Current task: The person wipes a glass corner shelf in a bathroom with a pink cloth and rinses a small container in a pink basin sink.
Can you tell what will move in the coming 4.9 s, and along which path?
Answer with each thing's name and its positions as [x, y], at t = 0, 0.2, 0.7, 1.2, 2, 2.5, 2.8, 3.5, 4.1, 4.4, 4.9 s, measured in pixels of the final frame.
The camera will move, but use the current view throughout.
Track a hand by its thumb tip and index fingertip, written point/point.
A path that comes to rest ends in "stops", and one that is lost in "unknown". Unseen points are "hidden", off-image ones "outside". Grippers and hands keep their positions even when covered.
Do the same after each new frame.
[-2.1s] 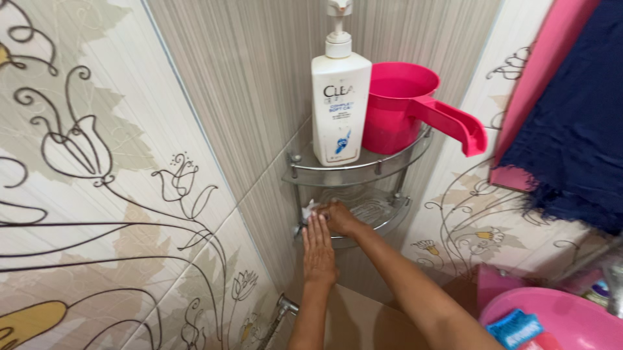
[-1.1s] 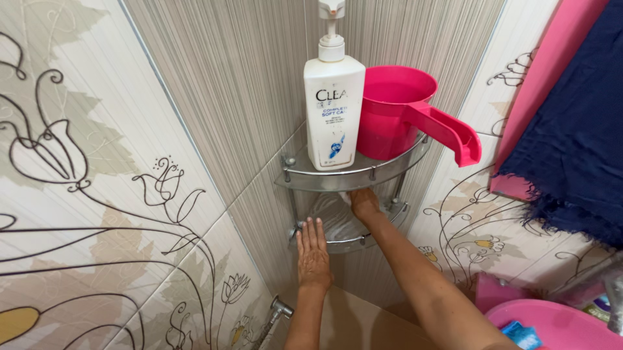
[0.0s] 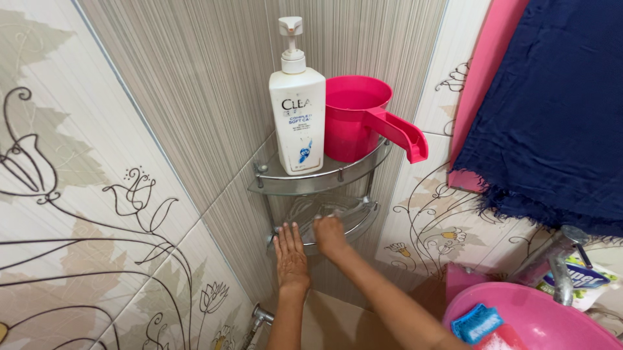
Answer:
small soapy pink cloth: [319, 219] [305, 235] [346, 204] [290, 222] [284, 224] [289, 225] [277, 227] [287, 228] [292, 210] [312, 205] [354, 201]
left hand: [299, 265]/[292, 224] [300, 269]/[293, 226] [298, 270]/[292, 226] [299, 272]/[292, 226] [288, 274]/[274, 236] [285, 276]/[275, 238] [283, 278]/[274, 239] [284, 269]/[276, 237] [284, 278]/[275, 238] [284, 274]/[275, 238] [285, 281]/[276, 238]
right hand: [320, 231]/[320, 227] [301, 234]/[305, 235] [350, 205]/[350, 205] [301, 230]/[298, 226] [293, 226]/[284, 221] [301, 227]/[293, 219] [281, 229]/[279, 221] [295, 232]/[293, 226] [304, 221]/[297, 210] [322, 211]/[317, 207] [353, 207]/[353, 203]

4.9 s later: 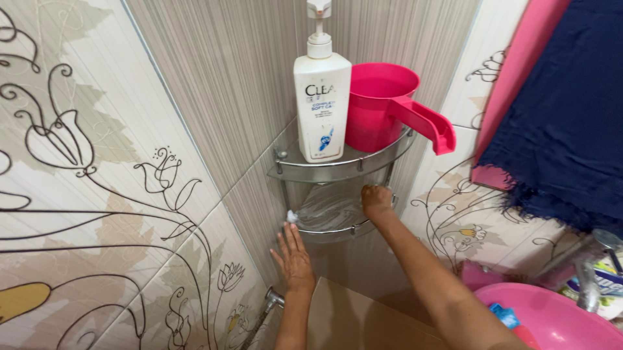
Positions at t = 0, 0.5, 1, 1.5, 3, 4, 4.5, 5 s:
small soapy pink cloth: [370, 192] [345, 207] [393, 212] [366, 229] [394, 209] [386, 196] [399, 207] [384, 199]
left hand: [298, 266]/[291, 224] [303, 261]/[292, 225] [348, 253]/[357, 218] [354, 252]/[359, 217] [361, 268]/[360, 218] [369, 249]/[374, 209] [370, 251]/[374, 207] [372, 253]/[375, 208]
right hand: [368, 197]/[368, 193] [349, 211]/[345, 207] [398, 219]/[401, 208] [361, 248]/[360, 230] [398, 221]/[393, 207] [396, 199]/[393, 190] [405, 213]/[411, 202] [395, 203]/[388, 191]

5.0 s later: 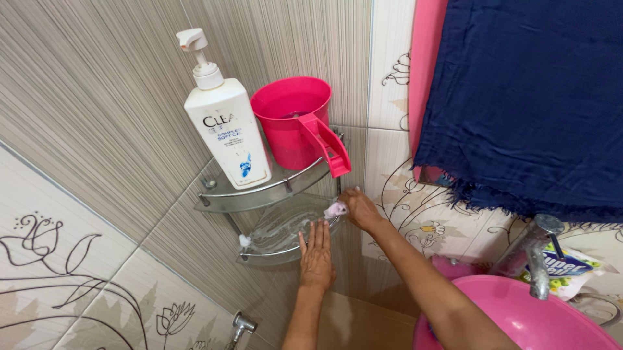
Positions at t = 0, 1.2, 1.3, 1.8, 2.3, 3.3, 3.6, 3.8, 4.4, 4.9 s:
small soapy pink cloth: [336, 209] [351, 208] [355, 217] [342, 226] [293, 256] [262, 260] [289, 250] [278, 252] [239, 267] [235, 266]
left hand: [327, 267]/[323, 221] [326, 265]/[323, 221] [326, 265]/[322, 220] [292, 260]/[287, 229] [260, 281]/[258, 261] [234, 299]/[229, 272] [239, 300]/[232, 274] [237, 302]/[231, 276] [236, 301]/[231, 278] [234, 302]/[228, 282]
right hand: [347, 211]/[339, 200] [356, 216]/[356, 203] [361, 224]/[356, 223] [346, 236]/[343, 226] [299, 271]/[294, 258] [268, 288]/[255, 267] [291, 273]/[284, 255] [282, 279]/[272, 260] [249, 276]/[242, 266] [243, 276]/[239, 268]

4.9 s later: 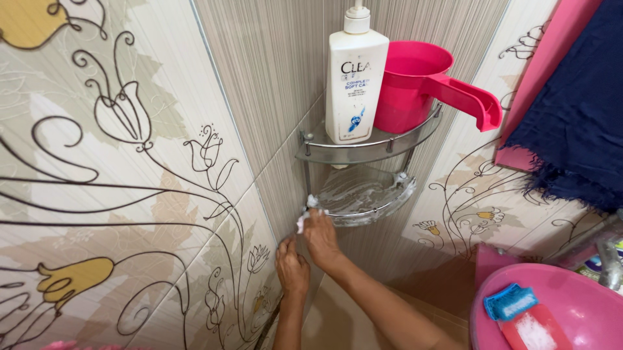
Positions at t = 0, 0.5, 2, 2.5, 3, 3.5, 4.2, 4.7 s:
small soapy pink cloth: [304, 222] [307, 206] [307, 207] [317, 209] [340, 216] [369, 194] [395, 206] [395, 205]
left hand: [297, 256]/[292, 237] [304, 256]/[300, 237] [295, 256]/[292, 239] [307, 228]/[307, 204] [326, 226]/[327, 206] [332, 236]/[333, 205] [337, 235]/[336, 203] [360, 237]/[363, 200]
right hand: [311, 232]/[307, 225] [326, 211]/[308, 202] [308, 203]/[314, 202] [328, 217]/[319, 202] [353, 211]/[341, 206] [380, 210]/[377, 196] [402, 221]/[391, 209] [410, 226]/[396, 208]

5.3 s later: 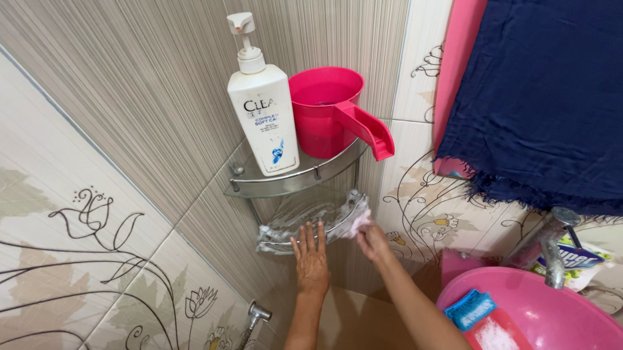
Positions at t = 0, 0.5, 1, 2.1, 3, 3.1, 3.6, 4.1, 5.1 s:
small soapy pink cloth: [359, 222] [349, 234] [314, 256] [340, 226] [338, 218] [333, 219] [332, 222] [325, 213] [312, 209]
left hand: [319, 263]/[318, 222] [318, 263]/[318, 222] [281, 258]/[285, 229] [272, 270]/[271, 237] [300, 259]/[299, 226] [302, 259]/[300, 226] [307, 261]/[305, 225] stops
right hand: [358, 228]/[355, 212] [351, 237]/[347, 223] [319, 262]/[313, 242] [342, 235]/[341, 220] [361, 219]/[346, 217] [368, 213]/[340, 211] [377, 220]/[338, 215] [363, 216]/[336, 209] [343, 213]/[329, 207]

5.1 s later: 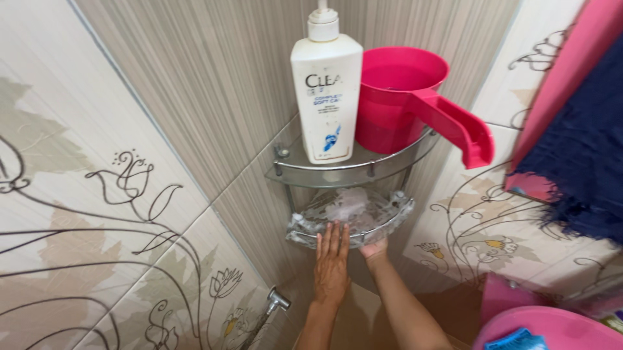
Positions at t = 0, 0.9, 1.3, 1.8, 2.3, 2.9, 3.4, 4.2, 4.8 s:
small soapy pink cloth: [347, 205] [359, 202] [373, 202] [325, 205] [354, 202] [318, 228] [391, 217] [345, 258] [337, 257]
left hand: [340, 268]/[344, 224] [337, 263]/[344, 224] [338, 260]/[345, 224] [341, 270]/[345, 224] [339, 268]/[344, 225] [343, 261]/[344, 225] [341, 276]/[344, 228] [338, 263]/[339, 233] [317, 265]/[321, 232]
right hand: [380, 216]/[366, 207] [392, 211]/[377, 201] [401, 211]/[388, 201] [359, 214]/[344, 207] [393, 209]/[376, 200] [357, 235]/[343, 225] [439, 226]/[404, 218] [373, 255]/[338, 248] [374, 250]/[335, 246]

